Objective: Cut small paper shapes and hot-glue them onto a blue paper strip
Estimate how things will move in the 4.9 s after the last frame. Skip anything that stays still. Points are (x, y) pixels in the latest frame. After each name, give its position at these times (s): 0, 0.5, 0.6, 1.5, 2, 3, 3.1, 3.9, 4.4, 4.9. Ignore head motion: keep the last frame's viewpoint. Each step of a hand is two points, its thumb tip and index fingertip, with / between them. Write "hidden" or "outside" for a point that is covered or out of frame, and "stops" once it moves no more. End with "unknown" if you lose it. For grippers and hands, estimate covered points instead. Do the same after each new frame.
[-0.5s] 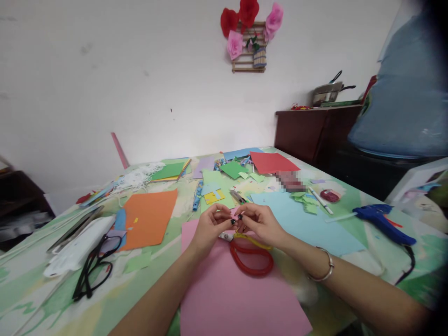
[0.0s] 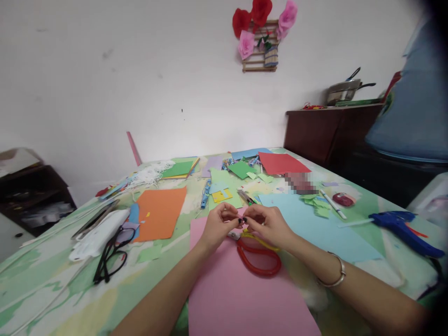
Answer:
blue patterned paper strip: (206, 194) (206, 194) (206, 192) (249, 180) (259, 183) (253, 181) (252, 182) (240, 194) (248, 200) (248, 200)
tiny pink paper cutout: (242, 215) (246, 210) (246, 209) (246, 203) (252, 206) hidden hidden (254, 203) (250, 211) (246, 212)
left hand: (245, 221)/(236, 215) (203, 202)/(199, 198) (204, 205)/(198, 203) (231, 202)/(231, 200) (248, 216)/(246, 215) (256, 219)/(243, 212) (255, 219)/(242, 209) (241, 218)/(236, 215) (245, 213)/(244, 212) (244, 218)/(246, 219)
right hand: (247, 220)/(245, 221) (249, 213)/(249, 214) (249, 213)/(249, 214) (250, 207)/(249, 207) (253, 205)/(253, 206) (252, 211)/(254, 210) (253, 211)/(255, 210) (256, 207)/(257, 207) (253, 212)/(253, 213) (250, 217)/(248, 217)

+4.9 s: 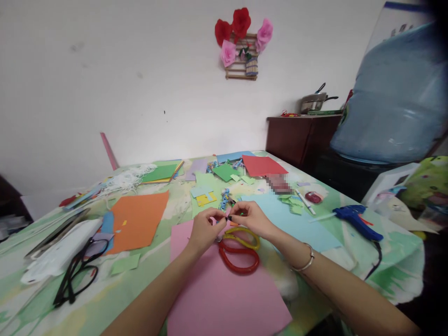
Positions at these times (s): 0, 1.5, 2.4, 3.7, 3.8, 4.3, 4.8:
blue hot glue gun: (357, 221) (373, 214) (296, 258) (296, 261) (296, 262) (298, 266) (331, 228)
tiny pink paper cutout: (227, 214) hidden (237, 238) (236, 238) (236, 238) (236, 238) (237, 233)
left hand: (225, 219)/(228, 220) (240, 224)/(237, 231) (243, 240)/(238, 243) (243, 240)/(238, 243) (243, 241)/(239, 243) (243, 239)/(238, 243) (242, 228)/(242, 233)
right hand: (231, 218)/(229, 218) (378, 211)/(364, 215) (292, 274)/(287, 285) (291, 279)/(281, 273) (291, 280)/(283, 276) (291, 284)/(283, 278) (317, 240)/(317, 231)

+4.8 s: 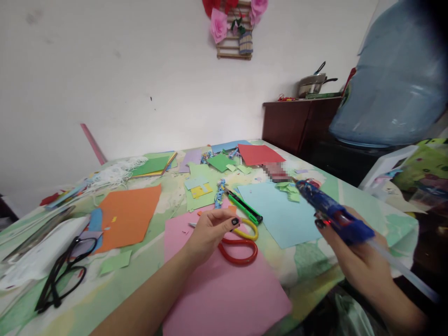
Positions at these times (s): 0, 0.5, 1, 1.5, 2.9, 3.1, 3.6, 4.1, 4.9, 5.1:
blue patterned paper strip: (221, 193) (221, 193) (221, 193) (221, 193) (218, 173) stops
tiny pink paper cutout: (233, 225) (234, 220) (235, 216) (225, 203) hidden hidden hidden hidden hidden hidden
left hand: (239, 220)/(239, 225) (238, 217)/(236, 222) (234, 217)/(234, 222) (226, 207)/(230, 209) (222, 204)/(218, 201) (225, 205)/(219, 201) (226, 208)/(218, 203) stops
right hand: (318, 228)/(318, 218) (330, 210)/(335, 203) (244, 214)/(245, 216) (242, 207)/(240, 208) (224, 196)/(227, 199) (223, 197)/(227, 199) (225, 200)/(228, 200) (225, 202)/(227, 200) (224, 200)/(227, 202) (226, 198)/(227, 201)

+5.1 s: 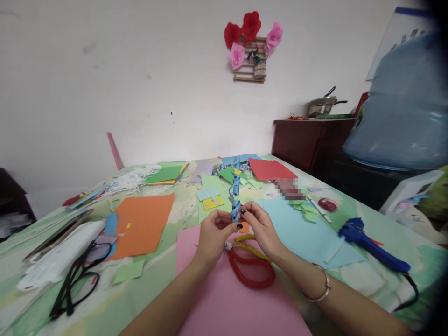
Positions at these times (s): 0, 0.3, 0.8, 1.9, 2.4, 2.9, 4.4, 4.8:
blue patterned paper strip: (237, 189) (236, 187) (235, 187) (234, 190) (232, 191) (224, 197) (209, 201) (219, 203)
left hand: (242, 225)/(232, 219) (242, 226)/(232, 219) (242, 225)/(232, 220) (236, 224)/(223, 215) (237, 232)/(228, 215) (228, 213)/(223, 201) (212, 210)/(208, 200) (221, 215)/(221, 201)
right hand: (243, 213)/(244, 216) (238, 216)/(241, 216) (239, 216)/(238, 217) (235, 226)/(235, 218) (238, 225)/(237, 219) (232, 232)/(228, 224) (244, 211)/(243, 209) (230, 226)/(228, 225)

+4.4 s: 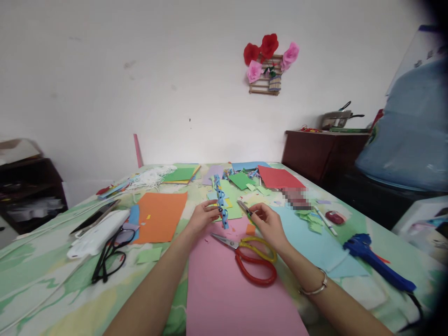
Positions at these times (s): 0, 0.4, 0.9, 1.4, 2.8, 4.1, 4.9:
blue patterned paper strip: (221, 202) (231, 204) (219, 202) (215, 203) (220, 198) (218, 198) (198, 208)
red paper sheet: (279, 177) (279, 177) (279, 177) (279, 177) (279, 177) (281, 178) (261, 182)
left hand: (223, 210)/(219, 201) (232, 215)/(231, 203) (222, 209)/(217, 202) (219, 211)/(212, 204) (223, 207)/(217, 199) (219, 207)/(213, 200) (197, 209)/(196, 203)
right hand: (252, 214)/(251, 212) (239, 225)/(237, 225) (248, 214)/(248, 216) (255, 213)/(256, 216) (261, 215)/(259, 215) (258, 194)/(260, 190) (256, 194)/(251, 198)

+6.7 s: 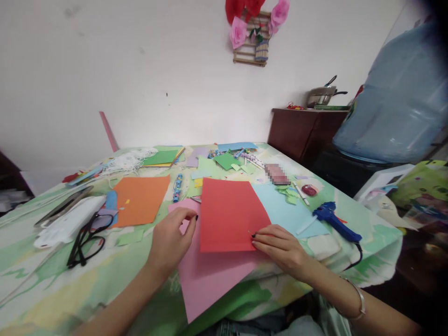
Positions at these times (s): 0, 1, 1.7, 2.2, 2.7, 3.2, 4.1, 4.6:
red paper sheet: (232, 214) (222, 227) (218, 232) (218, 225) stops
green utility knife: hidden (248, 202) (247, 194) (271, 216) (281, 251) (279, 253) (279, 258) (278, 259)
left hand: (193, 218)/(197, 216) (198, 287)/(207, 284) (196, 294)/(204, 288) (216, 283)/(217, 281) (216, 259)/(233, 260) (212, 260)/(234, 264) stops
right hand: (265, 250)/(250, 245) (249, 202)/(246, 200) (252, 202)/(257, 206) (284, 224)/(283, 220) (302, 253)/(288, 243) (303, 254)/(286, 244) (303, 258)/(287, 249) (303, 259)/(287, 250)

